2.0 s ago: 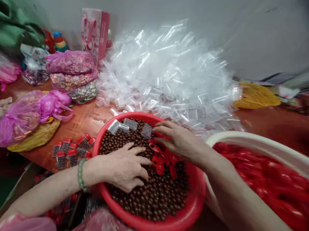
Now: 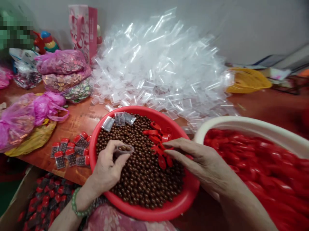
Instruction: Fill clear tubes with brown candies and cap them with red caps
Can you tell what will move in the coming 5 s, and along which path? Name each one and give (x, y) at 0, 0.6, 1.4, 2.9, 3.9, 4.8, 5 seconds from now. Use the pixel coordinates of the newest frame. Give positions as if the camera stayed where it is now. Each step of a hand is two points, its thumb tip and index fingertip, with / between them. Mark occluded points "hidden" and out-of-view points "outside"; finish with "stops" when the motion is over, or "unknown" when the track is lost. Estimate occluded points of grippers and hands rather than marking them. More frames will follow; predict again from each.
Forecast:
clear plastic tube: (124, 151) (125, 151) (128, 158) (136, 171) (124, 161) (129, 161) (133, 164)
red cap: hidden hidden (156, 153) (152, 164) (143, 162) (156, 157) (157, 154)
left hand: (128, 155)/(128, 151) (132, 156)/(130, 149) (139, 163)/(137, 158) (145, 170)/(147, 158) (140, 161)/(141, 152) (144, 166)/(138, 164) (145, 167)/(143, 168)
right hand: (164, 152)/(159, 150) (161, 162)/(158, 152) (155, 150)/(159, 133) (150, 164)/(144, 155) (137, 167)/(134, 158) (154, 156)/(153, 150) (154, 152)/(155, 148)

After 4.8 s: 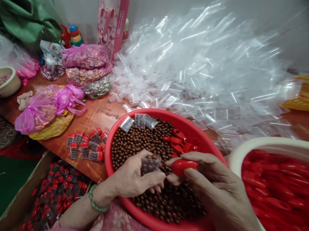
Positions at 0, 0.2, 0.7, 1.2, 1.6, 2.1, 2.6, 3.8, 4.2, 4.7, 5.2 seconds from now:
clear plastic tube: (151, 165) (156, 169) (155, 170) (147, 166) (147, 166) (146, 165) (143, 161) hidden (151, 182) (154, 182) (150, 177)
red cap: (184, 167) (187, 164) (167, 159) (172, 163) (161, 156) (153, 156) (146, 152) (151, 174) (152, 168) (159, 176) (157, 172)
left hand: (173, 174)/(159, 170) (174, 176)/(165, 175) (171, 179)/(161, 187) (161, 172)/(156, 175) (163, 175)/(161, 172) (165, 174)/(158, 174) (155, 165)/(153, 174) (155, 171)/(157, 175) (146, 155)/(167, 181) (164, 191)/(169, 187) (166, 190)/(166, 189)
right hand: (182, 166)/(180, 159) (184, 161)/(184, 157) (167, 156)/(168, 151) (167, 166)/(168, 160) (158, 157)/(165, 153) (153, 158)/(154, 157) (140, 166)/(146, 144) (142, 183)/(138, 172) (147, 182)/(141, 159) (159, 180)/(154, 174) (155, 175)/(151, 169)

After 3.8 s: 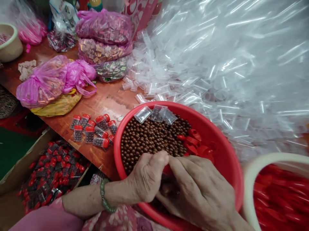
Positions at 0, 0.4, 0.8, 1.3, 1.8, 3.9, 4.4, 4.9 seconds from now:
clear plastic tube: hidden (167, 177) (170, 177) (165, 171) (166, 172) (172, 195) hidden hidden
red cap: (167, 169) (171, 163) (179, 172) (174, 168) (175, 166) (171, 178) hidden hidden
left hand: (172, 166)/(172, 170) (167, 148)/(184, 178) (183, 188)/(186, 185) (180, 186)/(181, 185) (182, 196)/(184, 188) unknown
right hand: (154, 175)/(154, 165) (160, 175)/(162, 152) (180, 176)/(176, 170) (173, 170)/(173, 164) (175, 170)/(177, 167) (151, 185)/(161, 168) (165, 171)/(160, 155) (167, 155)/(170, 152)

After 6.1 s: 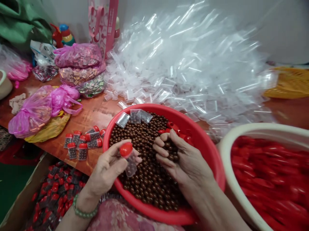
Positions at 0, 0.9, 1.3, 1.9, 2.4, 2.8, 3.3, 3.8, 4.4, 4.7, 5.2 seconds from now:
candy-filled tube with red cap: (129, 160) hidden hidden hidden (86, 154) stops
clear plastic tube: (123, 119) (123, 119) (123, 119) (131, 128) (140, 139) (155, 147) (159, 159) (162, 158) (156, 157) (158, 157) (160, 155)
handful of brown candies: (171, 150) (178, 155) (197, 165) (194, 164) (183, 157) (181, 153) (181, 150) (182, 148) hidden hidden hidden
left hand: (129, 160)/(132, 144) (93, 137)/(91, 126) (171, 131)/(174, 133) (128, 121)/(127, 114) (143, 145)/(146, 122) (156, 146)/(149, 139) (156, 164)/(161, 153) (159, 164)/(164, 153) (162, 167)/(160, 157) (166, 170)/(166, 155) (162, 162)/(168, 155)
right hand: (171, 132)/(167, 141) (174, 134)/(168, 146) (198, 142)/(187, 154) (191, 143)/(186, 156) (182, 136)/(177, 150) (192, 128)/(184, 145) (191, 128)/(181, 140) (206, 134)/(184, 138) (208, 146)/(193, 144) (192, 153)/(186, 150) (178, 151)/(169, 150)

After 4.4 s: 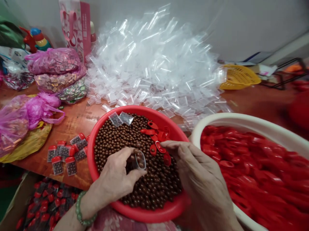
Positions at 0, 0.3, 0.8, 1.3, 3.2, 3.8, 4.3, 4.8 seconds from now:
clear plastic tube: (137, 160) (138, 159) (139, 158) (131, 160) (121, 167) (119, 165) (115, 165) (111, 166)
red cap: hidden hidden hidden (150, 152) hidden (134, 151) (120, 153) (116, 155)
left hand: (143, 169)/(140, 159) (146, 172)/(144, 157) (141, 165)/(146, 156) (144, 167)/(143, 159) (121, 156)/(137, 160) (116, 150)/(135, 161) (111, 145)/(128, 165) (106, 143)/(126, 161)
right hand: (175, 144)/(165, 143) (167, 150)/(162, 148) (157, 149)/(150, 148) (147, 158)/(153, 156) unknown

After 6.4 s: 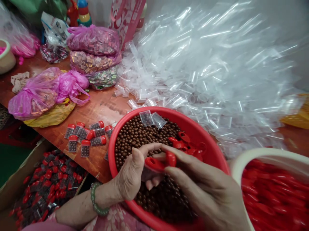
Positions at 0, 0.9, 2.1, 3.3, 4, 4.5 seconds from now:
clear plastic tube: (150, 173) (164, 185) hidden hidden (104, 158) (104, 158)
red cap: (155, 164) (164, 173) (143, 182) hidden (106, 150) (106, 150)
clear plastic tube: (146, 118) (146, 118) (146, 118) hidden (166, 164) (157, 157)
left hand: (134, 147)/(163, 148) (163, 164)/(180, 164) (137, 163)/(153, 163) (120, 154)/(126, 147) (161, 161)/(170, 156) (160, 165)/(167, 158)
right hand: (165, 167)/(157, 150) (153, 186)/(158, 153) (146, 194)/(143, 172) (150, 142)/(150, 145) (153, 148)/(157, 159) (187, 152)/(177, 150)

